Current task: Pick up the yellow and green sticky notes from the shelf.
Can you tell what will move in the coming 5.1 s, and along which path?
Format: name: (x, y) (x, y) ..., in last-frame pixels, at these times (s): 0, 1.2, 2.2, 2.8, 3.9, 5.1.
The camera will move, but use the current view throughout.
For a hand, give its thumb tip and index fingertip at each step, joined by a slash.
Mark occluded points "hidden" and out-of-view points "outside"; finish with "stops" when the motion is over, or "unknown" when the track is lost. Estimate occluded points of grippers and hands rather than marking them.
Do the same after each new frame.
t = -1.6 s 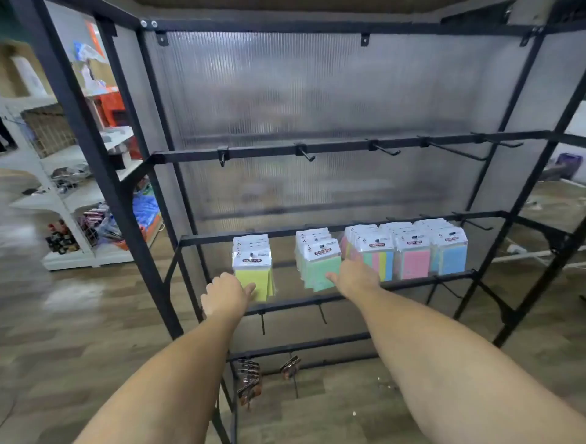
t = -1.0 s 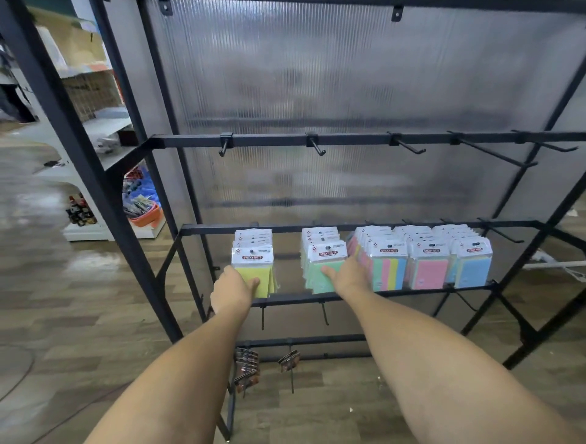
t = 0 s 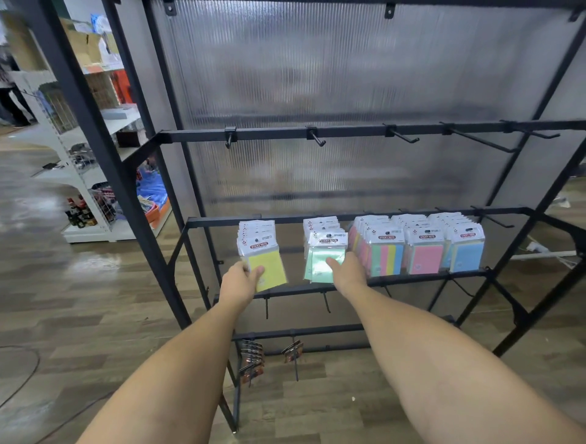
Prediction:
green sticky note pack: (327, 257) outside outside outside outside outside
yellow sticky note pack: (265, 265) outside outside outside outside outside
left hand: (260, 266)/(254, 273) outside/(559, 359) outside outside outside outside
right hand: (330, 258)/(337, 261) outside outside outside outside outside

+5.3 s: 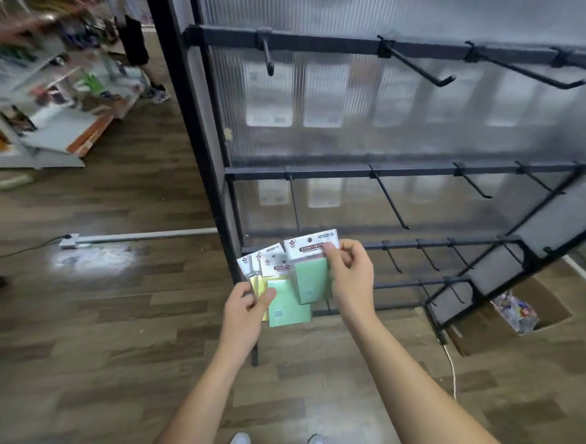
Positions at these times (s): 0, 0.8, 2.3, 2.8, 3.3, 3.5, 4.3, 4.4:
green sticky note pack: (312, 265) (301, 233) (296, 221) hidden hidden hidden hidden hidden
green sticky note pack: (285, 295) (271, 289) (295, 232) stops
yellow sticky note pack: (262, 279) (245, 272) (271, 279) (403, 270) (411, 250) (407, 251) (414, 210) (414, 210)
yellow sticky note pack: (249, 273) (233, 267) (244, 257) (347, 272) (361, 264) (358, 262) (404, 264) (417, 257)
left hand: (275, 291)/(266, 293) (255, 289)/(249, 285) (260, 282)/(259, 279) (338, 275)/(336, 277) (355, 267)/(352, 276) (353, 264)/(348, 273) (390, 278)/(390, 276) (380, 273)/(381, 269)
right hand: (329, 243)/(331, 255) (314, 218)/(318, 229) (316, 236)/(318, 241) (421, 246)/(415, 257) (423, 226)/(419, 236) (423, 230)/(419, 239) (423, 237)/(425, 261) (431, 231)/(441, 254)

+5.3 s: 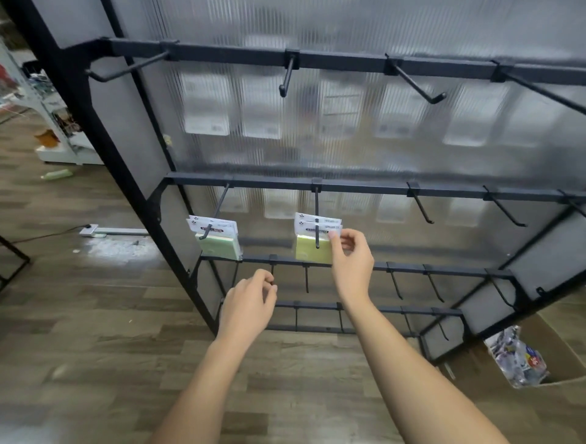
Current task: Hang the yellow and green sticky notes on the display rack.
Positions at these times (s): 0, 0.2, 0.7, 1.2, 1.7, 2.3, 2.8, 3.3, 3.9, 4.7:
left hand: (274, 284)/(273, 279) (252, 299)/(250, 295) outside outside outside outside outside outside outside outside
right hand: (334, 233)/(335, 235) (317, 277)/(315, 283) outside outside outside outside outside outside outside outside

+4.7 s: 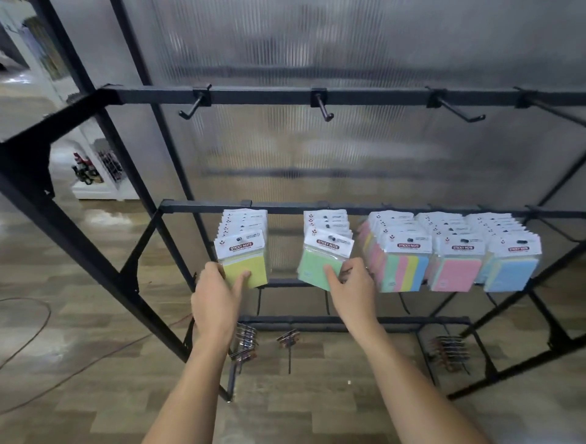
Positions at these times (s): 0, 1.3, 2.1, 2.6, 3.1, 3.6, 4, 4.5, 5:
green sticky note pack: (323, 260) (535, 393) outside outside outside outside outside outside outside
green sticky note pack: hidden (506, 352) outside outside outside outside outside outside outside
yellow sticky note pack: (243, 261) (455, 356) outside outside outside outside outside outside outside
yellow sticky note pack: hidden (442, 315) outside outside outside outside outside outside outside
left hand: (246, 270)/(224, 278) (442, 352)/(426, 344) outside outside outside outside outside outside outside
right hand: (328, 267)/(341, 272) (544, 399)/(538, 409) outside outside outside outside outside outside outside

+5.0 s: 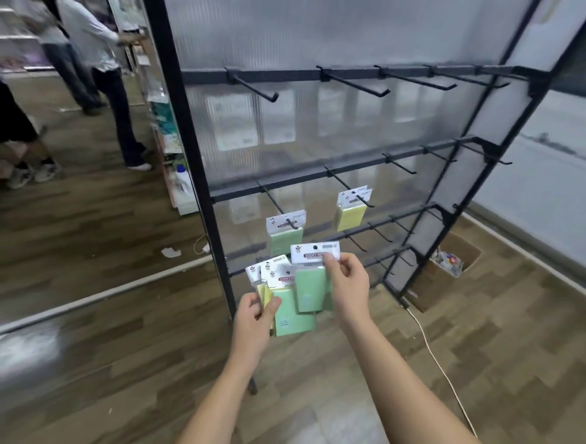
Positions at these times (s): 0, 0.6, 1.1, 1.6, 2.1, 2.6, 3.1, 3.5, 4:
green sticky note pack: (313, 277) (299, 249) (291, 226) (290, 213) (290, 213) hidden hidden hidden hidden
green sticky note pack: (288, 304) (276, 295) (278, 288) (304, 260) (297, 250) (286, 229) stops
yellow sticky note pack: (266, 284) (254, 278) (254, 276) (283, 278) (271, 280) (276, 278) (348, 256) (379, 226) (360, 209)
yellow sticky note pack: (255, 277) (243, 273) (243, 270) (256, 264) (241, 267) (247, 261) (321, 247) (348, 245) (345, 243)
left hand: (279, 300)/(271, 299) (265, 293)/(258, 290) (268, 290)/(261, 288) (277, 281)/(274, 280) (263, 286)/(260, 285) (264, 283)/(261, 279) (337, 264)/(330, 262) (347, 250)/(342, 251) (343, 250)/(341, 252)
right hand: (327, 254)/(327, 265) (306, 228)/(312, 239) (298, 215)/(303, 215) (314, 231)/(312, 243) (308, 222)/(309, 237) (301, 213)/(299, 219) (363, 237)/(361, 244) (390, 206)/(388, 211) (369, 190)/(370, 199)

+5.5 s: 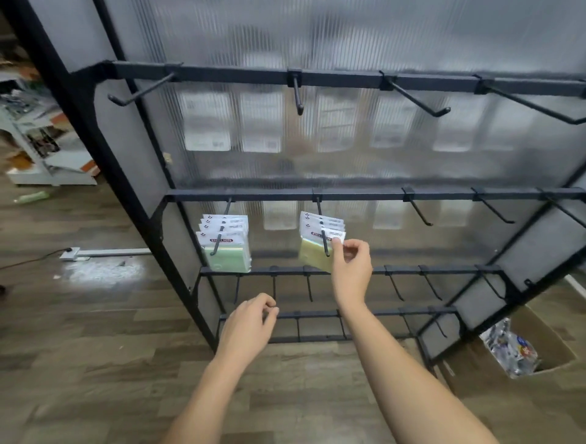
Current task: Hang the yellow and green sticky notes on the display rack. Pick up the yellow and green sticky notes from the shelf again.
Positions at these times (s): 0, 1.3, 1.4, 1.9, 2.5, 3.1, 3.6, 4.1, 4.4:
left hand: (276, 307)/(275, 306) outside outside outside outside outside outside outside outside
right hand: (337, 240)/(341, 246) outside outside outside outside outside outside outside outside

